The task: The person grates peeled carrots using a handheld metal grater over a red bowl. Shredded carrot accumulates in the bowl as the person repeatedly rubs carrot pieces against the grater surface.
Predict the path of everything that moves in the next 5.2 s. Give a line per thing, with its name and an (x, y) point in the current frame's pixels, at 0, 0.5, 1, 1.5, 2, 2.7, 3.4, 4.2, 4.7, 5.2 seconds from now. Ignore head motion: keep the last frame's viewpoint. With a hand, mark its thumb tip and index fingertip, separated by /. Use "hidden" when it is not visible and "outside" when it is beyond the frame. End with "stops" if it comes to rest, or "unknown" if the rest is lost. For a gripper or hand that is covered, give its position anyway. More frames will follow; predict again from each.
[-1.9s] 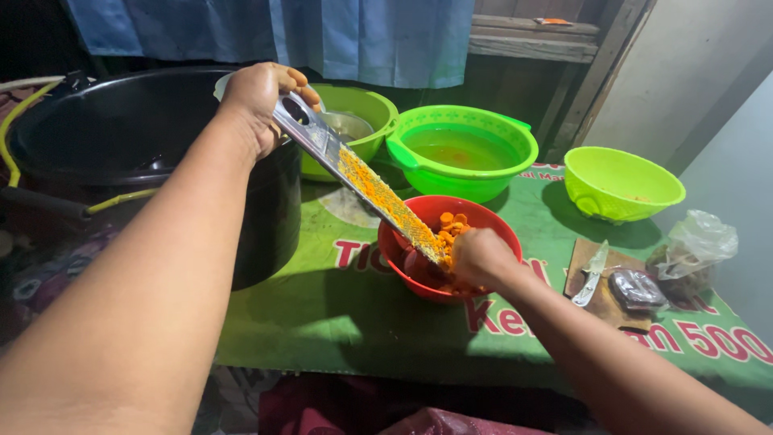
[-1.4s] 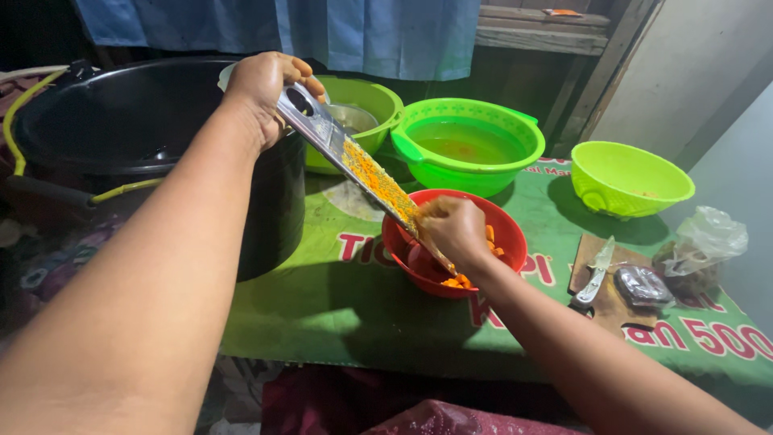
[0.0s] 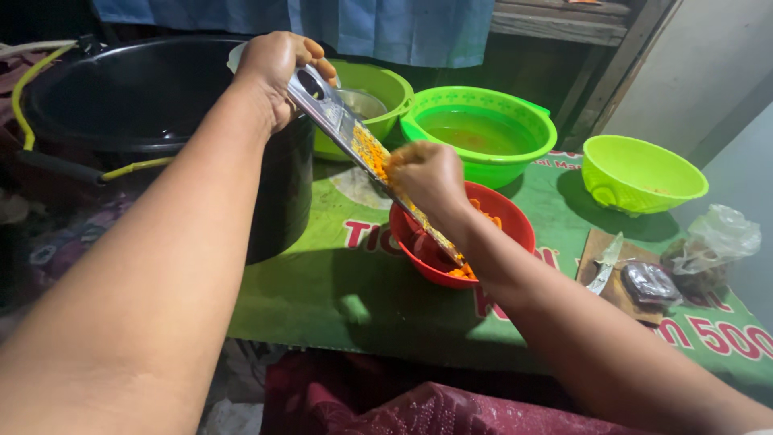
small peeled carrot piece: (390, 166) (396, 172) (405, 177) (419, 193) (423, 195) (400, 170) (374, 146) (440, 189) (419, 193) (395, 171)
right hand: (397, 175)/(393, 163) (405, 182)/(398, 172) (408, 186)/(404, 179) (424, 190)/(418, 188) (420, 174)/(412, 167) (403, 176)/(402, 169) (370, 156)/(370, 140) (446, 196)/(440, 178) (430, 192)/(423, 188) (412, 177)/(402, 168)

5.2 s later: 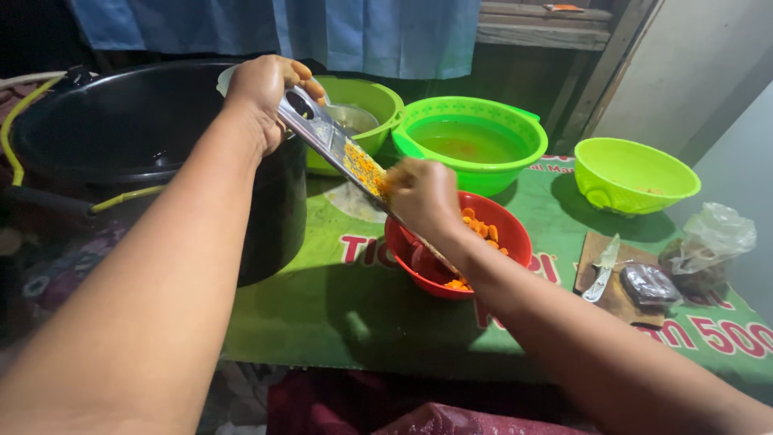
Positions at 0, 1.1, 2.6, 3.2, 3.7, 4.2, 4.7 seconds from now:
small peeled carrot piece: (386, 185) (388, 186) (405, 207) (387, 186) (381, 182) stops
right hand: (403, 190)/(393, 181) (405, 192)/(395, 187) (415, 204)/(403, 198) (408, 195)/(394, 186) (406, 188)/(389, 177) stops

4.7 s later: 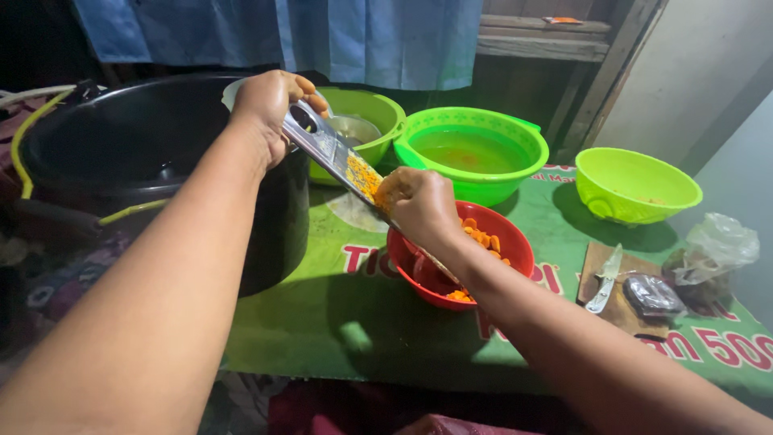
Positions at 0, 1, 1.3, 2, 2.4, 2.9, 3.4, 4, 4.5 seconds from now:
small peeled carrot piece: (380, 195) (427, 232) (397, 204) (431, 236) (427, 231) (433, 235) (431, 237) (415, 222) hidden
right hand: (406, 202)/(387, 190) (435, 229)/(428, 227) (410, 208)/(398, 201) (435, 236)/(430, 230) (434, 230)/(426, 226) (438, 239)/(432, 236) (437, 238)/(432, 236) (423, 231)/(420, 232) (480, 243)/(473, 239)

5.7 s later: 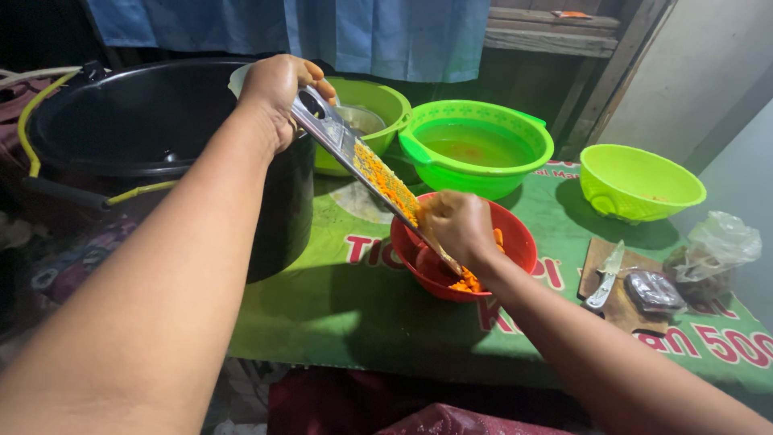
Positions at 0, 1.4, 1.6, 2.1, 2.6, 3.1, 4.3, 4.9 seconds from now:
small peeled carrot piece: (422, 213) (398, 196) (440, 230) (440, 232) (439, 230) (435, 226) stops
right hand: (431, 216)/(427, 213) (409, 200)/(402, 190) (442, 231)/(438, 226) (442, 233)/(440, 231) (445, 228)/(437, 224) stops

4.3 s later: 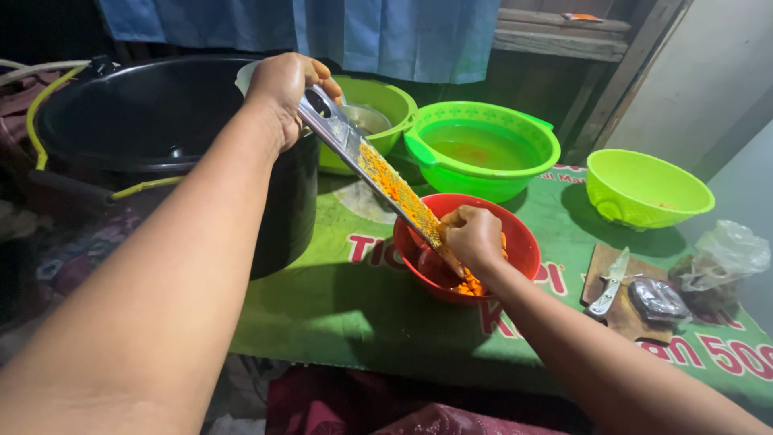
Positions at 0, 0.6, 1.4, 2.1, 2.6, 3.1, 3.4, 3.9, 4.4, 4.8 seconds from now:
small peeled carrot piece: (442, 227) (438, 225) (430, 220) (431, 219) (416, 204) (400, 186) (436, 223) (430, 216) (421, 201) (376, 170)
right hand: (450, 227)/(446, 223) (447, 224)/(441, 225) (441, 221)/(434, 219) (439, 222)/(428, 217) (430, 209)/(417, 204) (417, 193)/(404, 183) (443, 222)/(433, 218) (437, 213)/(426, 209) (430, 198)/(422, 191) (388, 177)/(375, 164)

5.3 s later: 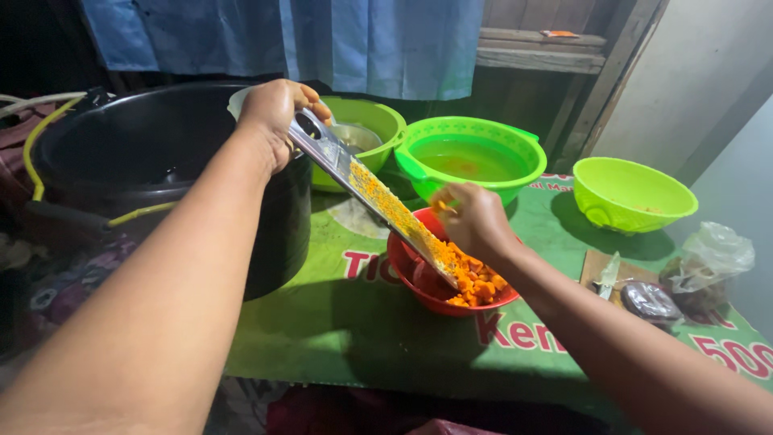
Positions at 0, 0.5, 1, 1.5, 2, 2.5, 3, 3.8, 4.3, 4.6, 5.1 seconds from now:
small peeled carrot piece: (442, 207) (425, 230) (428, 234) (432, 233) (381, 190) (382, 190) (431, 233) (424, 231) (429, 232) (438, 218) (401, 215)
right hand: (445, 211)/(436, 202) (423, 225)/(422, 224) (429, 230)/(426, 228) (433, 234)/(432, 229) (391, 192)/(381, 185) (393, 197)/(388, 192) (436, 237)/(432, 236) (425, 218)/(420, 216) (449, 240)/(449, 244) (440, 213)/(442, 217) (401, 203)/(401, 204)

